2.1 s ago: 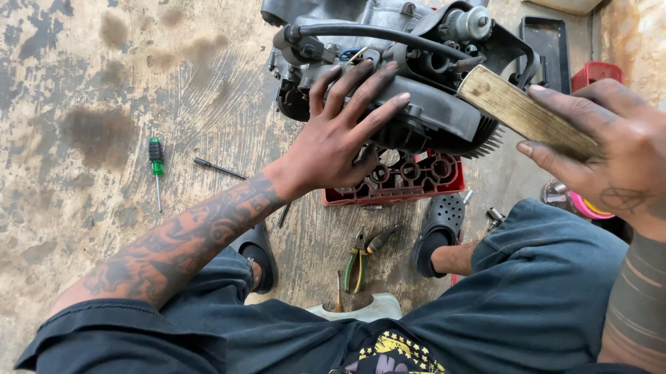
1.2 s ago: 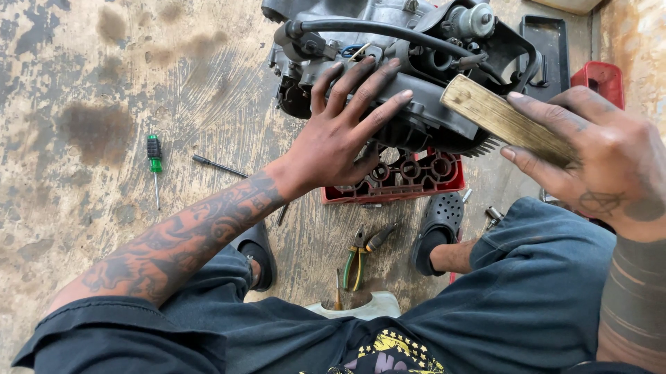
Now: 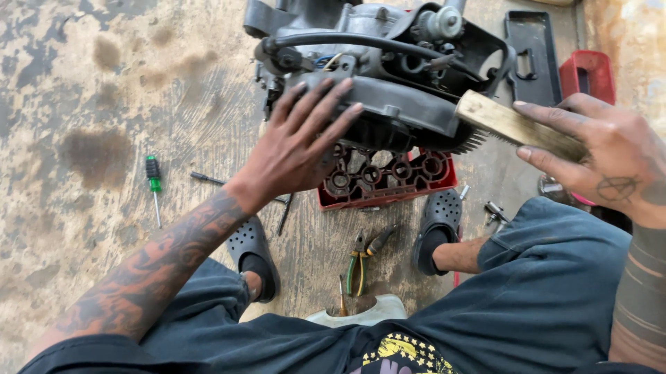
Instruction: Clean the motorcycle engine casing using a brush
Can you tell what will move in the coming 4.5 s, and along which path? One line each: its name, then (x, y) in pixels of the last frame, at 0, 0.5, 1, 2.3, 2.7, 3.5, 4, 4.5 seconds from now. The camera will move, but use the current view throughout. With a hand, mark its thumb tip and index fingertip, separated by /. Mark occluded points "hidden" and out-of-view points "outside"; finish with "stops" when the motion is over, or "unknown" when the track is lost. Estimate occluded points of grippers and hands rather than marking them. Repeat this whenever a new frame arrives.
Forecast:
wooden wire brush: (522, 128) (495, 137) (415, 104) (419, 115) (456, 125) (426, 114) (434, 115) (492, 119)
left hand: (335, 147)/(357, 103) (334, 148)/(351, 108) (330, 154)/(356, 110) (325, 161)/(336, 129) (321, 160)/(333, 128) (319, 151)/(326, 120) (292, 143)/(299, 96) (281, 133)/(283, 85)
right hand: (528, 155)/(522, 105) (496, 159)/(495, 117) (424, 130)/(413, 79) (429, 146)/(414, 90) (461, 162)/(445, 106) (430, 145)/(421, 89) (443, 150)/(429, 98) (495, 149)/(488, 99)

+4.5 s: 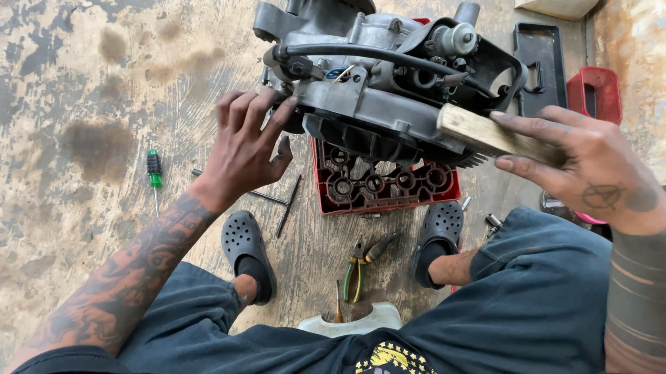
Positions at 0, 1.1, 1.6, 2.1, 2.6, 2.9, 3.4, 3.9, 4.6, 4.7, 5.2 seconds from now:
wooden wire brush: (502, 138) (444, 125) (451, 137) (474, 117) (469, 124) (457, 132) (447, 129) (443, 125) (464, 129) (473, 121) (454, 134)
left hand: (288, 141)/(294, 95) (337, 158)/(354, 128) (338, 161)/(348, 134) (336, 159)/(348, 130) (352, 158)/(367, 137) (357, 157)/(364, 131) (350, 158)/(346, 146) (345, 162)/(350, 146) (341, 162)/(352, 140) stops
right hand: (503, 167)/(498, 118) (450, 153)/(449, 101) (455, 174)/(444, 119) (471, 143)/(479, 95) (469, 149)/(474, 102) (459, 156)/(459, 108) (453, 158)/(445, 108) (450, 158)/(440, 108) (468, 164)/(459, 109) (474, 153)/(470, 100) (455, 166)/(453, 114)

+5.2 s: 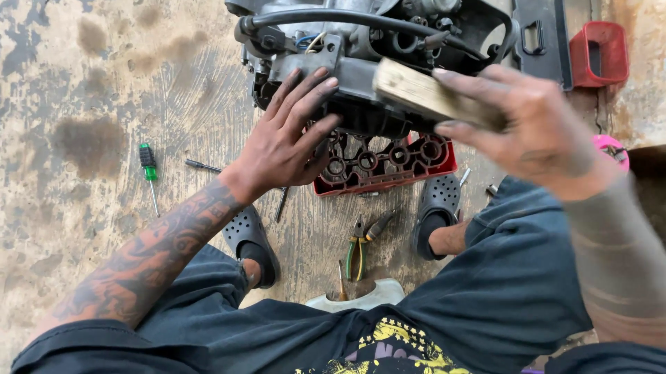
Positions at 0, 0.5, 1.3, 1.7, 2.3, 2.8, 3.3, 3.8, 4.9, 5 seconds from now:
wooden wire brush: (440, 99) (454, 95) (419, 96) (434, 96) (408, 95) (442, 103) (417, 87) (441, 89) (443, 95) (405, 92)
left hand: (326, 141)/(338, 117) (330, 142)/(336, 128) (322, 150)/(340, 122) (324, 147)/(334, 125) (333, 156)/(337, 121) (335, 155)/(338, 129) (333, 159)/(337, 128) (332, 144)/(334, 127) (328, 157)/(334, 126) (329, 154)/(338, 122)
right hand: (443, 133)/(439, 77) (454, 132)/(454, 72) (424, 130)/(427, 70) (437, 134)/(437, 72) (414, 132)/(415, 70) (448, 143)/(437, 79) (428, 117)/(420, 67) (461, 112)/(436, 67) (451, 128)/(436, 70) (417, 125)/(409, 65)

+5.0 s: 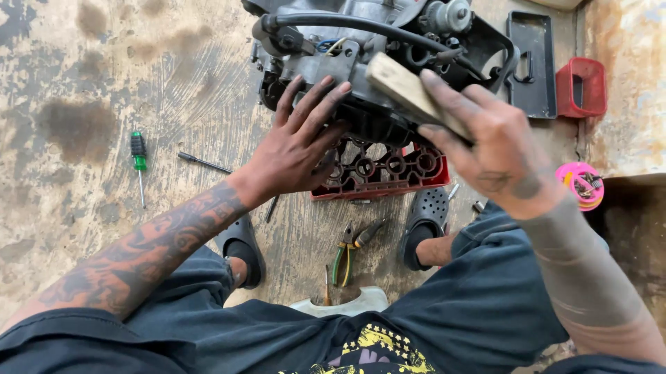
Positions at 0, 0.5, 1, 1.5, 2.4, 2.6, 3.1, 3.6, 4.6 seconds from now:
wooden wire brush: (419, 98) (445, 98) (439, 107) (621, 132) (609, 171) (595, 173) (569, 150) (559, 143) (554, 151)
black finned engine flywheel: (369, 124) (369, 124) (369, 124) (369, 124) (356, 125) (358, 130) (358, 138) (360, 133) (360, 130)
left hand: (333, 154)/(345, 123) (333, 157)/(344, 122) (324, 154)/(351, 130) (304, 189)/(332, 168) (384, 144)/(315, 124) (389, 146)/(320, 123) (343, 151)/(358, 146) (370, 149)/(340, 125) (337, 117)/(378, 123)
right hand: (428, 130)/(426, 72) (455, 127)/(442, 76) (441, 142)/(440, 84) (622, 176)/(648, 117) (601, 204)/(615, 147) (594, 202)/(605, 147) (572, 178)/(581, 122) (560, 172)/(564, 117) (555, 180)/(556, 122)

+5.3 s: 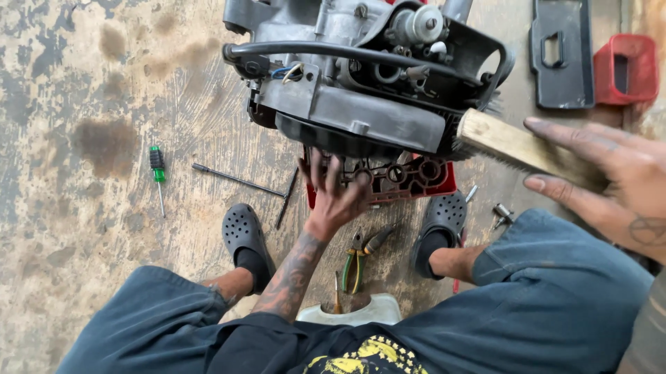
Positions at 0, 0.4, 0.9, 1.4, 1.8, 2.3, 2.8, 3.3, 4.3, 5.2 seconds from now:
wooden wire brush: (532, 152) (552, 174) (524, 189) (504, 182) (525, 184) (531, 190) (533, 195) (560, 193) (572, 179) (555, 202)
left hand: (367, 178)/(359, 166) (287, 165)/(290, 140) (336, 155)/(293, 143) (308, 149)/(306, 129) (303, 138)/(323, 119) (361, 164)/(320, 135) (284, 125)/(336, 112) (343, 147)/(373, 152) (362, 166)/(309, 116) (293, 160)/(270, 141)
right hand: (535, 182)/(535, 120) (554, 206)/(554, 139) (529, 224)/(525, 160) (517, 215)/(507, 151) (530, 217)/(523, 150) (538, 224)/(533, 158) (542, 231)/(536, 162) (565, 230)/(570, 156) (566, 216)/(582, 141) (560, 239)/(564, 168)

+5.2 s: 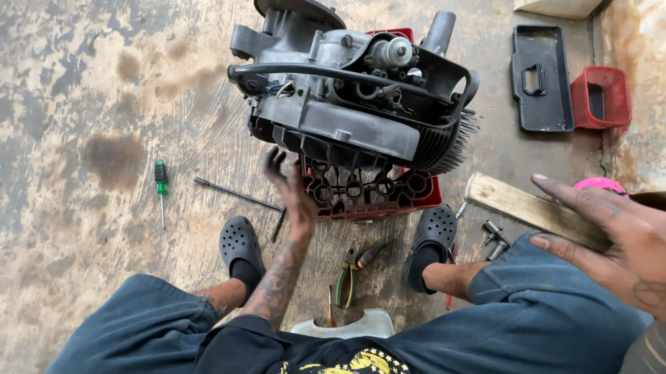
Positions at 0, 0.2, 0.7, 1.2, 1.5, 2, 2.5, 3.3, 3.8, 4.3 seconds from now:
wooden wire brush: (537, 211) (534, 210) (525, 223) (529, 224) (530, 226) (522, 215) (521, 216) (478, 212) (474, 203) (475, 208)
black finned engine flywheel: (331, 151) (336, 149) (337, 148) (341, 143) (336, 139) (337, 142) (333, 141) (338, 142) stops
left hand: (296, 168)/(275, 151) (369, 181)/(301, 158) (371, 157)/(327, 151) (372, 155)/(345, 134) (295, 130)/(328, 122) (331, 153)/(316, 128) (343, 173)/(301, 161) (350, 163)/(300, 149) (383, 167)/(332, 137) (290, 131)/(343, 123)
right hand: (542, 246)/(544, 180) (540, 245)/(542, 180) (535, 258)/(526, 193) (538, 257)/(527, 194) (539, 260)/(530, 197) (531, 246)/(532, 187) (527, 249)/(522, 185) (492, 242)/(482, 178) (485, 233)/(477, 172) (492, 236)/(475, 172)

